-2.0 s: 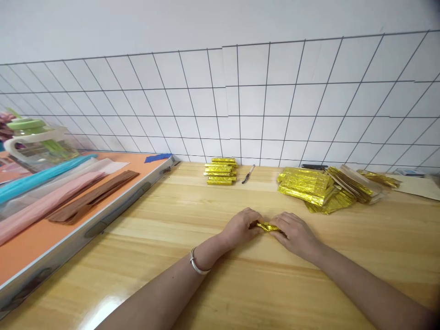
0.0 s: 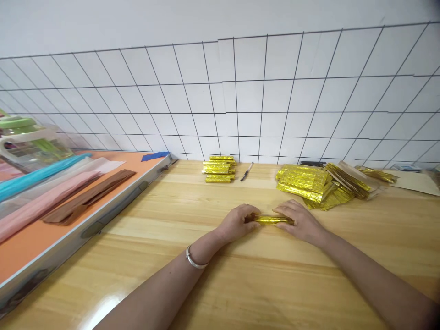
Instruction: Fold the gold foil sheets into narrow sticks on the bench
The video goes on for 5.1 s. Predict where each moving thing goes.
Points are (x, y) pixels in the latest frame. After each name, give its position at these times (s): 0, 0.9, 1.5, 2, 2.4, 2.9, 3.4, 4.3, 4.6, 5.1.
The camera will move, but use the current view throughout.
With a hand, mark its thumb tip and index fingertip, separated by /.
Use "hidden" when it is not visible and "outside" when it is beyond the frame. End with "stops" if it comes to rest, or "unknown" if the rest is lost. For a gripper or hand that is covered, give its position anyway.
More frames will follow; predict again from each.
folded gold foil stick: (269, 220) (266, 200) (290, 222) (277, 230) (275, 221) (279, 224) (266, 203) (215, 196) stops
left hand: (259, 224)/(261, 217) (253, 208)/(251, 208) (284, 247)/(284, 231) (281, 245)/(281, 241) (269, 233)/(268, 229) (278, 237)/(271, 219) (248, 198)/(245, 192) (212, 192)/(214, 185) (219, 201)/(223, 188) (207, 199)/(216, 192)
right hand: (278, 225)/(273, 212) (297, 202)/(289, 192) (288, 222)/(288, 203) (276, 240)/(275, 219) (288, 225)/(288, 219) (293, 216)/(289, 218) (293, 215)/(291, 212) (281, 220)/(276, 219) stops

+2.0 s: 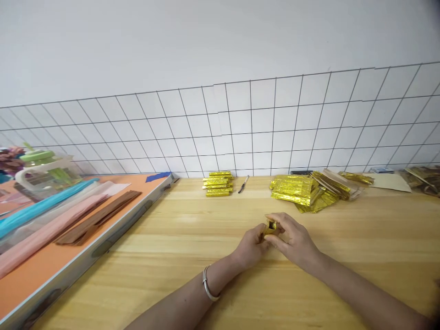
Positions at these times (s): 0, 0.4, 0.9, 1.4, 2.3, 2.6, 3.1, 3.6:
folded gold foil stick: (270, 228) (269, 222) (271, 222) (260, 208) (215, 207) stops
left hand: (275, 241)/(275, 239) (265, 234)/(264, 231) (269, 230)/(263, 216) (244, 203)/(241, 199) (213, 203)/(215, 197) (220, 212)/(222, 200) (209, 211)/(217, 204) (210, 211)/(212, 207)
right hand: (270, 236)/(267, 218) (279, 223)/(279, 218) (283, 216)/(280, 218) (283, 216)/(282, 214) (274, 221)/(271, 222) (274, 221)/(270, 223) (273, 224)/(270, 224) (271, 225)/(269, 224)

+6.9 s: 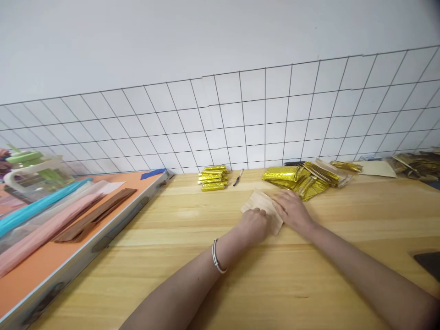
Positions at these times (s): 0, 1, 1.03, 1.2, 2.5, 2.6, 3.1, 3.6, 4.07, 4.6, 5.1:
gold foil sheet with tan paper back: (263, 210) (261, 219) (261, 221) (255, 223) (239, 203) (239, 207) (238, 206) (240, 206) (239, 205) (234, 214) (236, 214)
left hand: (270, 226)/(266, 222) (259, 232)/(260, 207) (258, 234)/(259, 208) (247, 247)/(252, 214) (236, 222)/(236, 226) (241, 229)/(239, 234) (248, 242)/(258, 240) (234, 218)/(233, 209) (233, 226)/(238, 217) (243, 223)/(242, 228) (244, 227)/(245, 225)
right hand: (274, 207)/(269, 201) (271, 241)/(261, 209) (271, 243)/(260, 211) (269, 246)/(256, 217) (267, 206)/(265, 203) (267, 206)/(269, 201) (256, 220)/(256, 205) (252, 225)/(256, 200) (256, 219)/(252, 205) (256, 224)/(247, 216) (251, 231)/(247, 228)

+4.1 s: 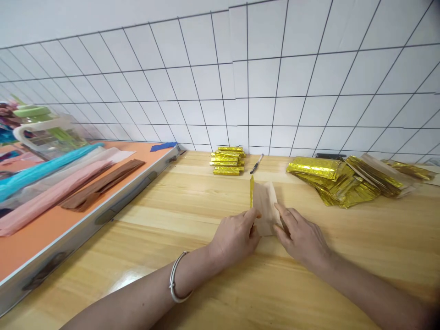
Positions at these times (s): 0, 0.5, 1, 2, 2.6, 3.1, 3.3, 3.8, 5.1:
gold foil sheet with tan paper back: (264, 209) (256, 223) (257, 219) (256, 225) (262, 231) (252, 228) (253, 228) (256, 229) (257, 234)
left hand: (250, 231)/(258, 219) (265, 231)/(262, 236) (263, 233)/(264, 230) (265, 243)/(261, 217) (256, 234)/(251, 233) (233, 223)/(239, 222) (232, 226)/(239, 225) (233, 226)/(238, 224) (237, 239)/(232, 244)
right hand: (280, 225)/(276, 206) (280, 232)/(269, 219) (272, 240)/(266, 234) (267, 257)/(261, 239) (276, 244)/(266, 231) (274, 248)/(264, 235) (276, 245)/(265, 235) (273, 246)/(268, 227) (273, 237)/(282, 247)

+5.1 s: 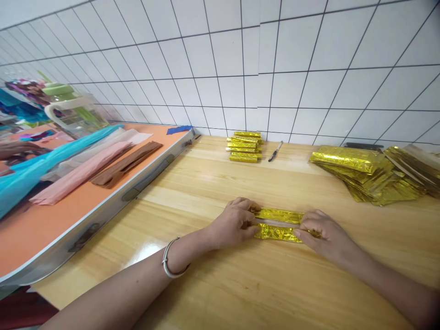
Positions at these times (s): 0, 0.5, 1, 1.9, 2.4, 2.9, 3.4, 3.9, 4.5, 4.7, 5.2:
gold foil sheet with tan paper back: (279, 225) (279, 225) (278, 225) (278, 226) (279, 226) (279, 226) (292, 229) (295, 229) (293, 232) (290, 233) (287, 232)
left hand: (258, 229)/(252, 232) (258, 230)/(262, 220) (258, 229)/(267, 216) (261, 231)/(263, 227) (264, 233)/(263, 232) (268, 230)/(262, 227) (271, 236)/(280, 228) (280, 235)/(288, 228) (276, 238)/(290, 230) (280, 249)/(291, 231) unknown
right hand: (296, 230)/(306, 241) (301, 230)/(299, 225) (299, 230)/(297, 228) (299, 229)/(297, 229) (300, 230)/(299, 232) (300, 231)/(291, 222) (313, 235)/(302, 217) (314, 236)/(306, 224) (315, 246)/(308, 232) (315, 248)/(306, 232) (313, 251)/(303, 223)

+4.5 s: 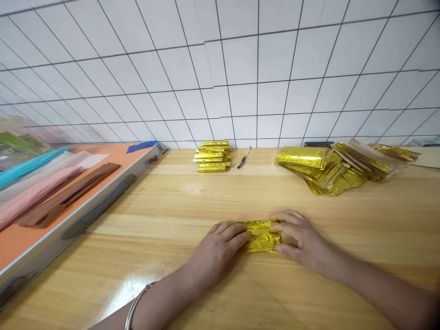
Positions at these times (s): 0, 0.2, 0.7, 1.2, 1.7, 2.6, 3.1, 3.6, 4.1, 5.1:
gold foil sheet with tan paper back: (257, 237) (255, 237) (252, 237) (247, 238) (241, 254) (246, 248) (243, 245) stops
left hand: (241, 246)/(254, 235) (245, 257)/(255, 236) unknown
right hand: (278, 246)/(271, 233) (278, 248)/(270, 234) (276, 251)/(266, 226) (276, 263)/(263, 234) (264, 316)/(254, 279) (268, 245)/(257, 226) (264, 249)/(253, 223) (264, 250)/(251, 224) (261, 246)/(249, 221) (263, 235)/(252, 215)

